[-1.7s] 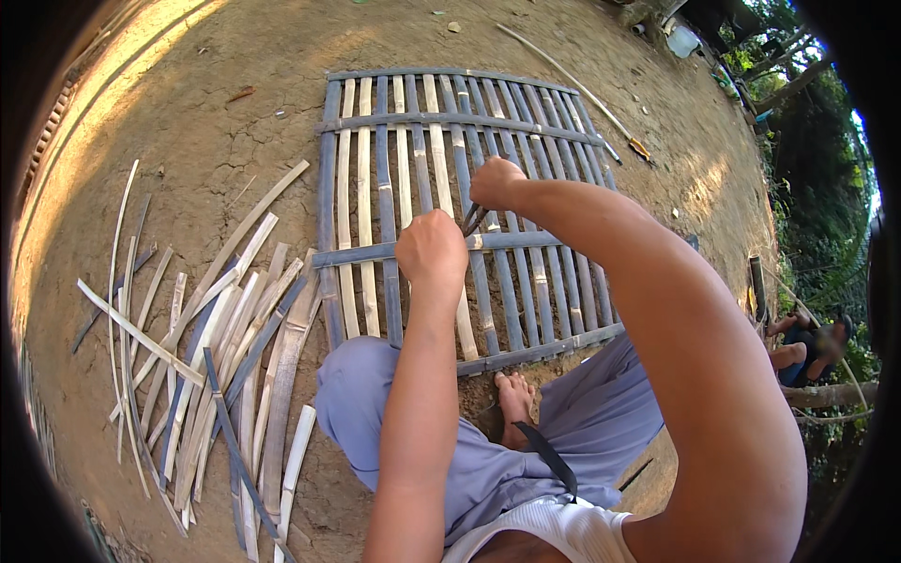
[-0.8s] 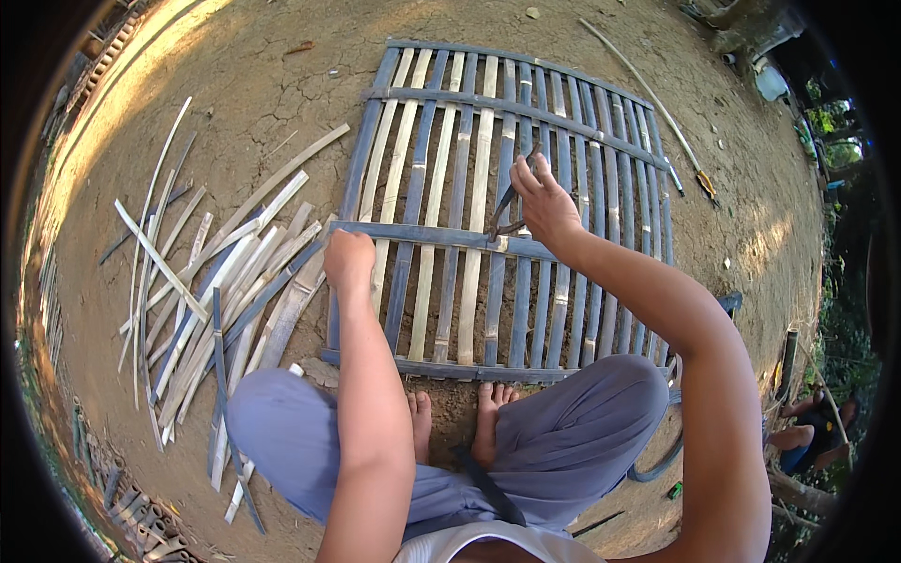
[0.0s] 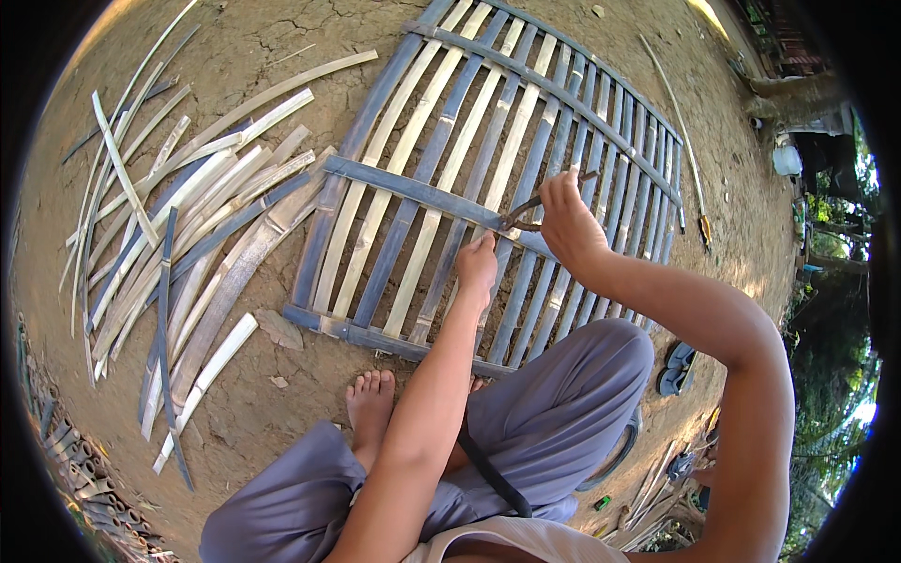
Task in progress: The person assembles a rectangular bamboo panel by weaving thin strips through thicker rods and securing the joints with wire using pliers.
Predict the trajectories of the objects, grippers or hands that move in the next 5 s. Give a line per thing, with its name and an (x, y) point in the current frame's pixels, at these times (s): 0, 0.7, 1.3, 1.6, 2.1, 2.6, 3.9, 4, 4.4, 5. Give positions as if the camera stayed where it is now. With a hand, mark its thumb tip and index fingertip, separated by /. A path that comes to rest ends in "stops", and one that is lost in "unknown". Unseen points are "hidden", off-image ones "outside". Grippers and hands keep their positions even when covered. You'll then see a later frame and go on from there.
long-handled metal pliers: (528, 211) (520, 210) (514, 196) (530, 214) (547, 245) (551, 250) (549, 234) (552, 235) (534, 216) (557, 242)
left hand: (489, 236)/(492, 232) (475, 237)/(477, 234) (432, 165)/(420, 146) (433, 167)/(421, 151) stops
right hand: (570, 225)/(566, 199) (544, 204)/(547, 190) (518, 158)/(522, 153) (563, 196)/(570, 193) (559, 269)/(574, 276) (562, 272)/(572, 262) (562, 247)/(560, 252) (568, 255)/(564, 252) (569, 228)/(574, 202) (573, 255)/(578, 248)

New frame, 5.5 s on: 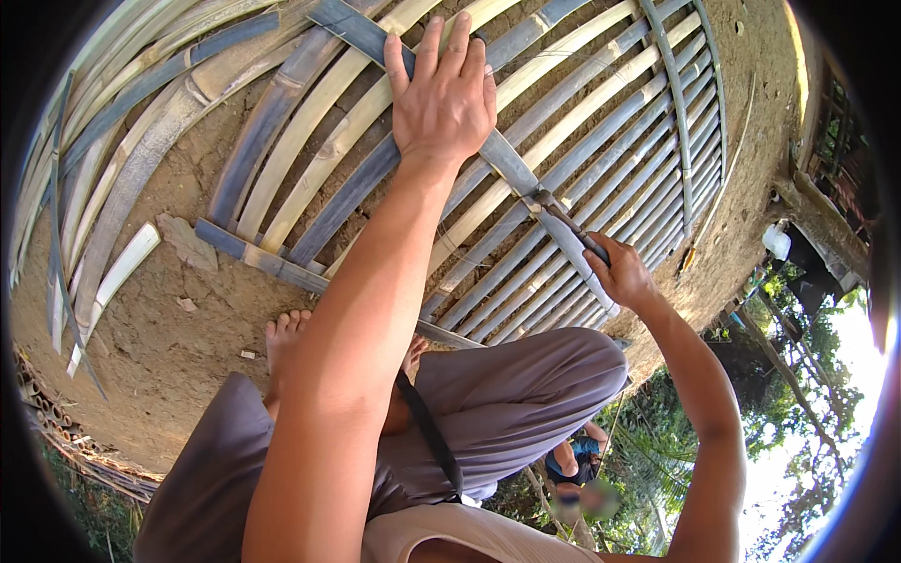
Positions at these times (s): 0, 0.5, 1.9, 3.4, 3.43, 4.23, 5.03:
long-handled metal pliers: (574, 228) (581, 248) (582, 210) (584, 257) (583, 258) (599, 243) (601, 237)
right hand: (586, 255)/(590, 237) (601, 247)/(576, 280) (635, 243)/(621, 205) (613, 260)/(570, 264) (611, 266)/(572, 263) (621, 233)/(599, 232) (616, 265)/(597, 253)

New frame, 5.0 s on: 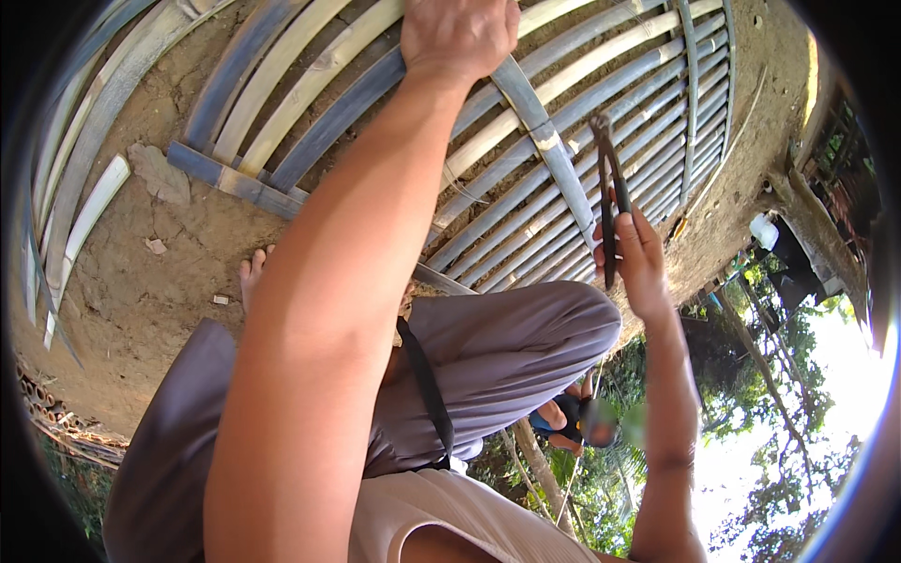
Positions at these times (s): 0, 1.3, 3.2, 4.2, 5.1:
long-handled metal pliers: (611, 183) (522, 459) hidden outside outside
thin piece of tie wire: hidden hidden (459, 479) (486, 476) (443, 460)
right hand: (626, 213)/(604, 200) (487, 436)/(493, 433) (459, 478)/(471, 483) (487, 474)/(494, 479) (451, 466)/(457, 468)

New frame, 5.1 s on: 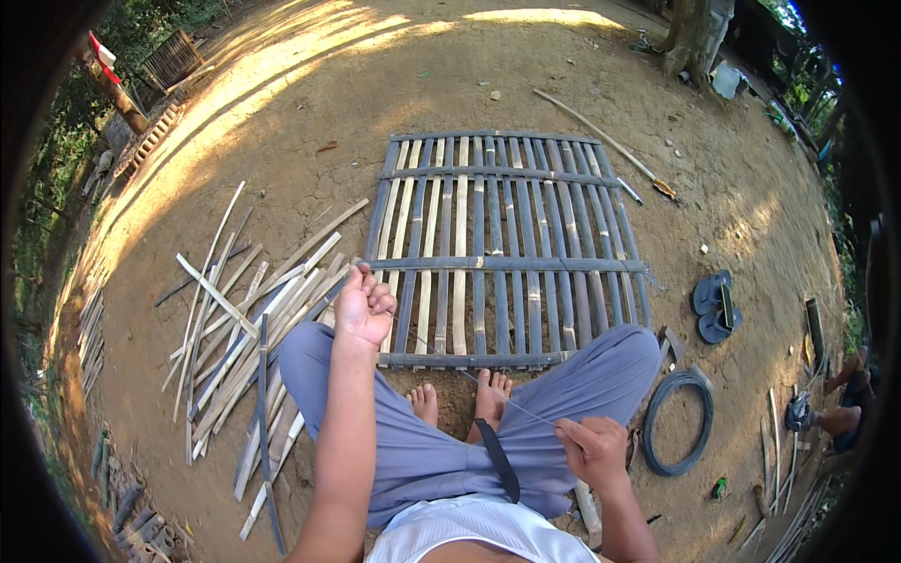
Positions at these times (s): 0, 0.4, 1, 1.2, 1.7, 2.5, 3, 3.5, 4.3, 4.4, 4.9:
slatted bamboo panel: (504, 234) (504, 234) (504, 234) (504, 234) (500, 231) (535, 195) (593, 212) (607, 214) (617, 220) (616, 200) (650, 140)
thin piece of tie wire: (518, 407) (515, 442) hidden hidden hidden (388, 388) (395, 489) (395, 479) (381, 238) (390, 217) (388, 193)
left hand: (355, 264)/(368, 267) (357, 249)/(365, 257) (352, 324)/(353, 337) (351, 325)/(351, 338) (349, 311)/(347, 327) (398, 284)/(428, 290) (547, 344)/(573, 346) (591, 360)/(616, 359) (411, 147)/(421, 149) (427, 139)/(438, 137) (424, 82)/(437, 75)
right hand: (561, 433)/(562, 427) (557, 456)/(555, 447) (611, 382)/(607, 377) (607, 384)/(602, 380) (620, 367)/(612, 367) (716, 259)/(704, 271) (539, 317)/(556, 261) (596, 332)/(600, 287) (620, 314)/(619, 287) (636, 311)/(629, 279) (785, 187)/(766, 158)

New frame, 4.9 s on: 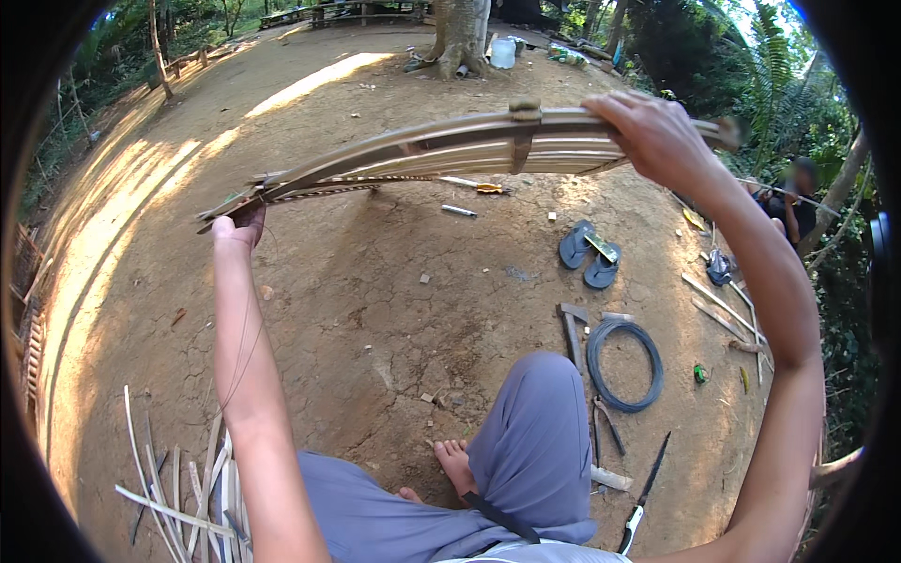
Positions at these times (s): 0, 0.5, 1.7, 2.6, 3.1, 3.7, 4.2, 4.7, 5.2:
slatted bamboo panel: (458, 152) (355, 153) (388, 265) (366, 285) (384, 294) (317, 310) (331, 326) (342, 312) (348, 306)
thin piece of tie wire: (248, 338) (237, 467) (397, 531) (234, 463) (257, 496) (308, 519) outside (460, 553) (466, 495)
left hand: (230, 206)/(239, 192) (152, 352)/(154, 333) (277, 412)/(283, 392) (249, 370)/(263, 379) (249, 400)/(266, 409) (269, 472)/(279, 464) (371, 441)/(384, 432) (405, 405)/(410, 399) (428, 385)/(412, 410)
right hand: (615, 120)/(587, 107) (511, 54)/(459, 39) (583, 264)/(542, 255) (523, 290)/(522, 279) (522, 281)/(522, 256) (412, 241)/(409, 243) (440, 226)/(446, 218) (403, 415)/(396, 412) (400, 367)/(404, 372)

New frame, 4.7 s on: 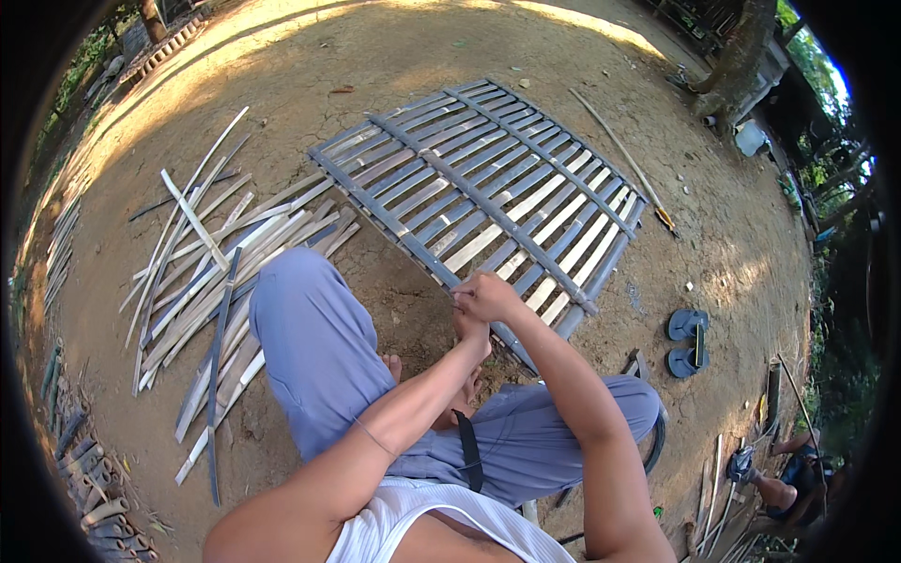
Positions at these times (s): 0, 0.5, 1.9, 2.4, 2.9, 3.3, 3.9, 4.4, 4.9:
slatted bamboo panel: (486, 194) (494, 194) (480, 202) (475, 215) (478, 216) (471, 216) (498, 227) (482, 225) (475, 221)
thin piece of tie wire: (377, 436) (435, 399) (512, 232) (509, 227) (504, 228) (506, 235) (500, 241) (515, 239) (502, 242)
left hand: (467, 296)/(473, 298) (498, 298)/(464, 307) (472, 344)/(483, 340) (476, 341)/(488, 341) (480, 348)/(489, 350) (461, 277)/(467, 277) (489, 275)/(494, 281) (489, 278)/(489, 283) (485, 267)/(488, 277)
right hand: (460, 299)/(456, 293) (496, 263)/(494, 270) (525, 224)/(516, 222) (522, 224)/(514, 217) (504, 238)/(501, 216) (503, 248)/(500, 223) (505, 257)/(498, 233) (529, 234)/(526, 235) (513, 243)/(514, 241)

